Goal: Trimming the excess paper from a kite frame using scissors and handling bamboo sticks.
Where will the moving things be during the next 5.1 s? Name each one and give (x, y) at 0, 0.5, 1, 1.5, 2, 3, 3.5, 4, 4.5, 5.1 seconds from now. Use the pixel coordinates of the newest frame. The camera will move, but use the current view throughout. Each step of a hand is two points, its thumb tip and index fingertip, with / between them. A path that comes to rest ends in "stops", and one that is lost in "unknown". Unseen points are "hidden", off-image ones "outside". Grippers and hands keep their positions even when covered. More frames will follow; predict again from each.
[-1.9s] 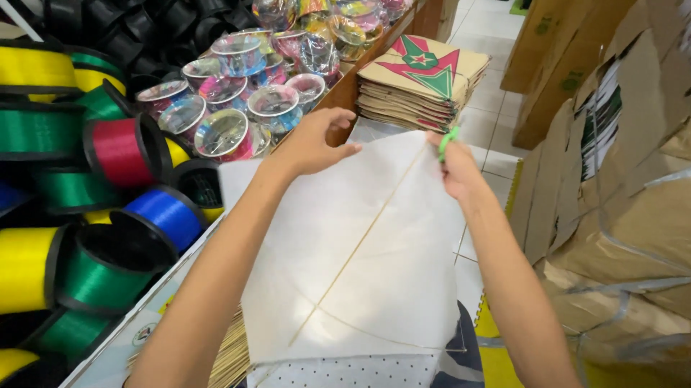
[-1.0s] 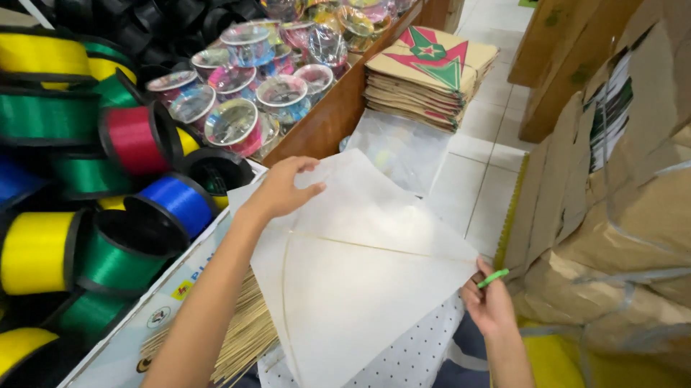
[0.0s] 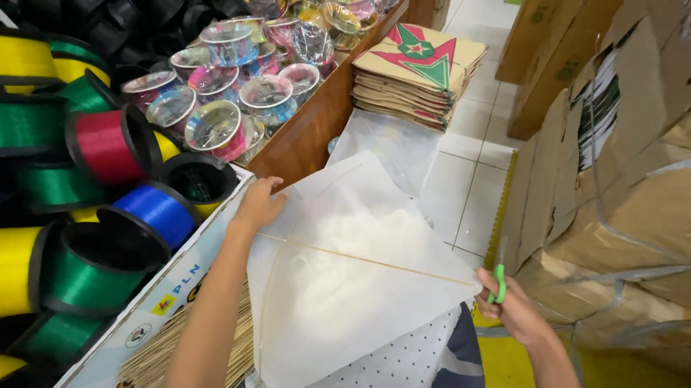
white paper kite with bamboo frame: (354, 264) (353, 263) (347, 255) (342, 212) (297, 166) (283, 185) (284, 187) (288, 188) (293, 195) (298, 236)
green-handled scissors: (500, 276) (486, 296) (456, 321) (474, 291) (414, 247) (422, 282) (405, 293) (405, 294) (411, 240) (401, 186)
left hand: (284, 193)/(282, 181) (301, 179)/(304, 176) (300, 157)/(309, 159) (294, 107)/(302, 106) (299, 99)/(300, 81) (373, 282)/(376, 261) (374, 268)/(385, 255) (378, 270)/(387, 268) (381, 285)/(385, 289) (390, 336)/(395, 338)
right hand: (477, 273)/(492, 293) (461, 309)/(463, 296) (434, 330)/(449, 331) (453, 302)/(456, 287) (388, 260)/(408, 255) (403, 282)/(407, 290) (394, 289)/(397, 307) (394, 292)/(396, 309) (390, 236)/(395, 255) (381, 188)/(375, 172)

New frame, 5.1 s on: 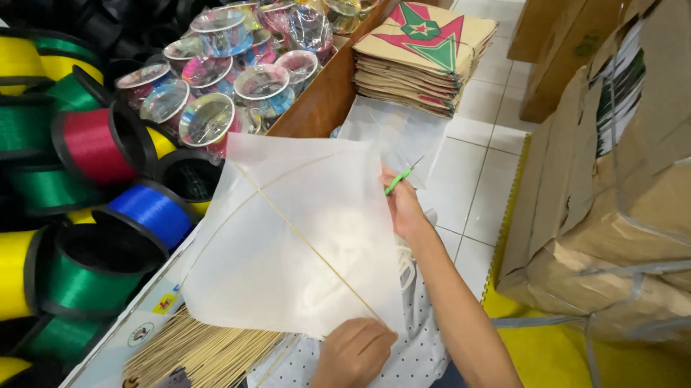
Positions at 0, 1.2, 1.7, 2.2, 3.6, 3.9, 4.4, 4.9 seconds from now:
white paper kite with bamboo frame: (294, 232) (320, 259) (323, 263) (326, 253) (273, 212) stops
green-handled scissors: (402, 177) (423, 176) (424, 174) (443, 210) (407, 273) (425, 269) (433, 264) (411, 241)
left hand: (387, 335)/(392, 337) (386, 144)/(386, 135) (388, 160)/(392, 159) (386, 146)/(388, 146) (308, 90)/(305, 98) (302, 82)/(300, 90) (294, 72)/(291, 82) (299, 73)/(295, 83)
right hand: (381, 180)/(374, 163) (396, 174)/(397, 158) (397, 170)/(398, 151) (427, 206)/(415, 202) (401, 282)/(381, 279) (426, 283)/(410, 255) (432, 276)/(426, 278) (414, 255)/(395, 246)

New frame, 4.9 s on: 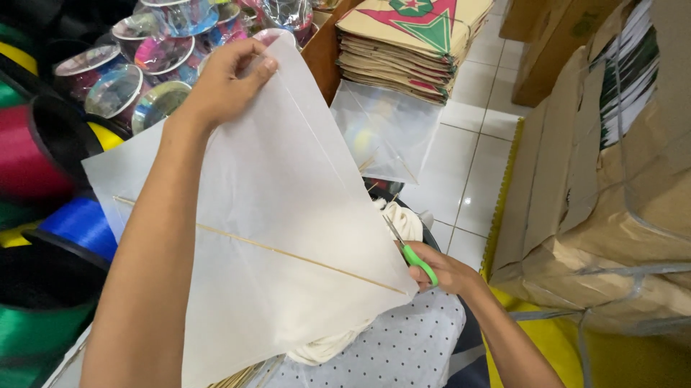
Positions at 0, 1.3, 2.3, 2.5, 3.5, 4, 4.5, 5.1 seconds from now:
green-handled scissors: (408, 252) (406, 251) (406, 242) (406, 236) (407, 247) stops
left hand: (273, 61)/(269, 74) (277, 64)/(276, 72) (267, 57)/(266, 63) (267, 56)/(265, 59) (271, 59)/(269, 62) stops
right hand: (412, 270)/(390, 257) (409, 267)/(393, 249) (405, 260)/(398, 241) (410, 247)/(396, 239) (413, 264)/(397, 251) (409, 267)/(404, 263) (411, 266)/(402, 266) (410, 269)/(410, 273)

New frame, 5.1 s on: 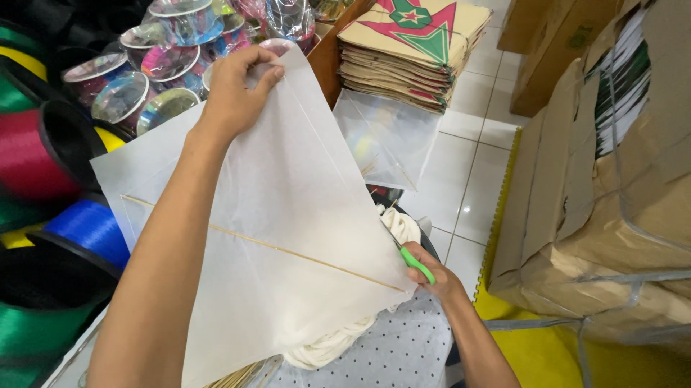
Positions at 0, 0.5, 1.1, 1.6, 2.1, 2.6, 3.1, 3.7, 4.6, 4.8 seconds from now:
right hand: (410, 273)/(410, 277) (416, 272)/(394, 259) (419, 275)/(416, 289) (415, 275)/(407, 290) (411, 274)/(415, 286) (412, 275)/(410, 276) (410, 272)/(395, 269) (404, 274)/(407, 276) stops

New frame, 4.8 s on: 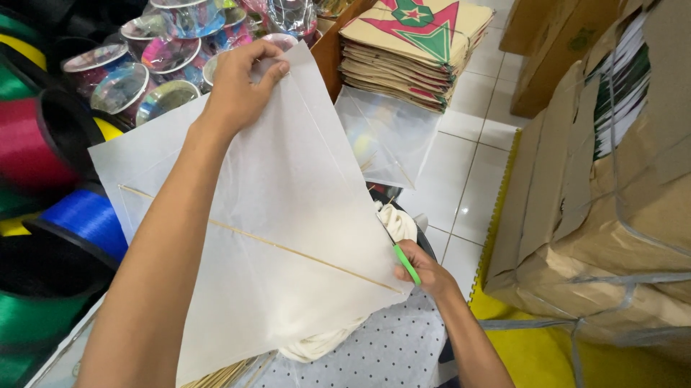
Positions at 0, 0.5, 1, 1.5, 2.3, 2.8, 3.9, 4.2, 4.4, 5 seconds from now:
white paper kite with bamboo frame: (253, 218) (253, 218) (257, 219) (259, 220) (260, 220) (263, 220) (265, 221) stops
left hand: (284, 63)/(283, 66) (290, 64)/(289, 66) (295, 67)/(293, 68) (297, 68)/(295, 70) (302, 70)/(301, 74) (307, 71)/(307, 73) (309, 72)/(308, 74) (311, 74)/(312, 79) (313, 73)/(313, 77) (316, 76)/(317, 79)

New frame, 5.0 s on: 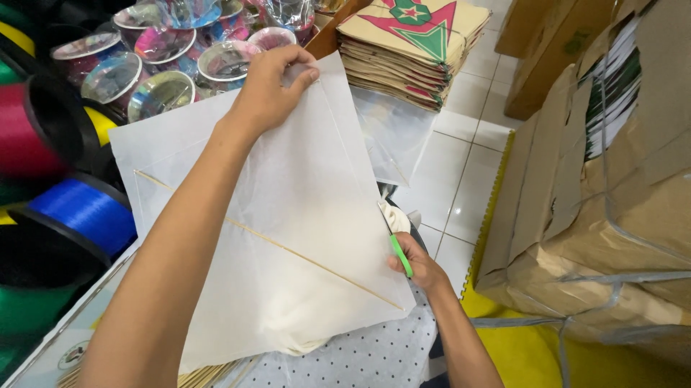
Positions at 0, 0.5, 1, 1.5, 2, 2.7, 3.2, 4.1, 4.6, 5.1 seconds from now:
white paper kite with bamboo frame: (265, 219) (267, 218) (269, 221) (268, 222) (272, 223) (274, 226) (274, 225) (277, 229) stops
left hand: (315, 71)/(315, 73) (320, 72)/(319, 75) (322, 75)/(321, 77) (321, 76)/(320, 79) (329, 82)/(330, 86) (332, 85)/(332, 88) (333, 88)/(333, 91) (339, 91)/(338, 95) (342, 92)/(342, 96) (345, 94)/(344, 100)

